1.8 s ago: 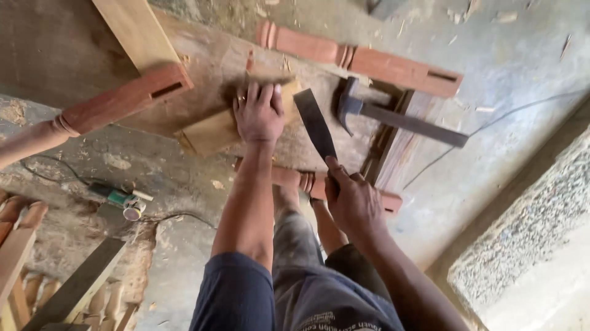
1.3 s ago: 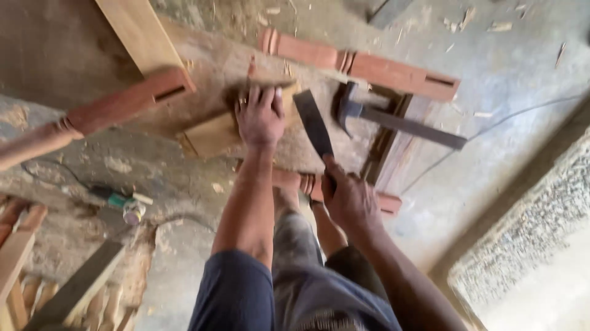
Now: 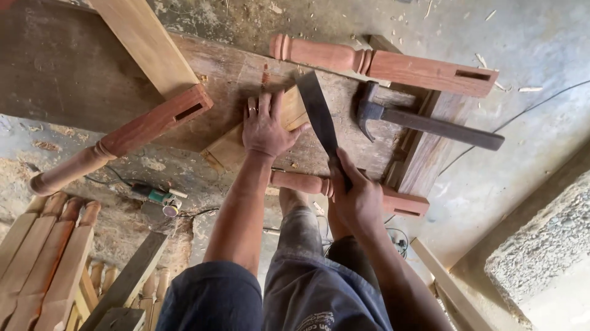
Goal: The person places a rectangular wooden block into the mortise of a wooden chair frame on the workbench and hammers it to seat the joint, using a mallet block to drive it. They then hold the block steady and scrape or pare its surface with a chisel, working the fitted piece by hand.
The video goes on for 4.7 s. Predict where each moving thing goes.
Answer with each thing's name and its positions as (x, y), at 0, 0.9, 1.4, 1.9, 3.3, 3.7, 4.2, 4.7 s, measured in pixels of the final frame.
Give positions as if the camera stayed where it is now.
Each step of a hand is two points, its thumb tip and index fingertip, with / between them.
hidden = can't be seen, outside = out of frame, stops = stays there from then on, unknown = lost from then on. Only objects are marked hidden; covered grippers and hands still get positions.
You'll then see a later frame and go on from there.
light wooden block with tenons: (258, 129) (251, 145) (250, 143) (252, 143) stops
wide chisel with dark handle: (330, 145) (313, 165) (305, 159) (301, 161) (336, 174) (339, 178) (329, 183) (331, 185)
left hand: (308, 126)/(279, 89) (296, 152)/(287, 106) (295, 150)/(287, 104) (294, 148)/(288, 104) (301, 152)/(291, 107) (292, 138)/(291, 105) (292, 136)/(289, 104) (292, 133)/(289, 103)
right hand: (335, 175)/(343, 154) (314, 187)/(325, 168) (305, 180)/(316, 161) (297, 175)/(315, 159) (343, 231)/(355, 180) (339, 216)/(342, 183) (329, 222)/(334, 196) (327, 226)/(333, 195)

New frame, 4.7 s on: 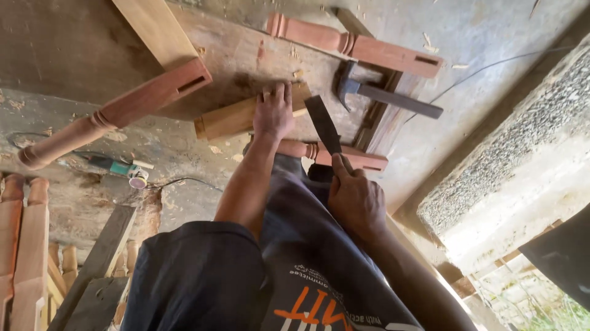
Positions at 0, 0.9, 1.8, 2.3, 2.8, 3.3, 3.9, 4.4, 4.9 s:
wide chisel with dark handle: (335, 150) (329, 149) (335, 170) (325, 156) (313, 142) (306, 139) (321, 147) (318, 133) (322, 154)
right hand: (333, 179)/(335, 157) (329, 172)/(332, 149) (335, 173)/(332, 151) (330, 174)/(327, 156) (320, 154)/(320, 140) (318, 158)/(318, 142) (328, 151)/(326, 143) (324, 147)/(324, 144) (330, 166)/(327, 143)

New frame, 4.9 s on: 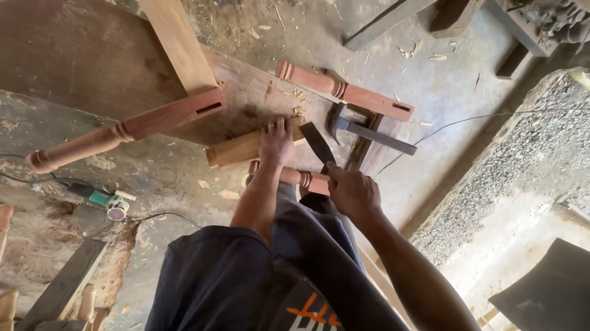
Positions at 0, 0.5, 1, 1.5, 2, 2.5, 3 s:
light wooden block with tenons: (256, 143) (256, 142) (257, 144) (257, 144) (257, 144) (274, 129) (313, 196)
wide chisel with dark handle: (328, 161) (325, 158) (330, 159) (331, 164) (334, 162) (330, 133) (326, 135)
left hand: (289, 136)/(286, 115) (289, 135)/(286, 115) (289, 139)/(287, 117) (290, 138)/(287, 117) (288, 137)/(288, 116) (281, 140)/(280, 111) (314, 169)/(310, 150)
right hand: (331, 178)/(328, 160) (326, 181)/(325, 165) (328, 176)/(324, 160) (328, 184)/(327, 166) (326, 178)/(325, 163) (328, 157)/(333, 133) (335, 216)/(344, 179)

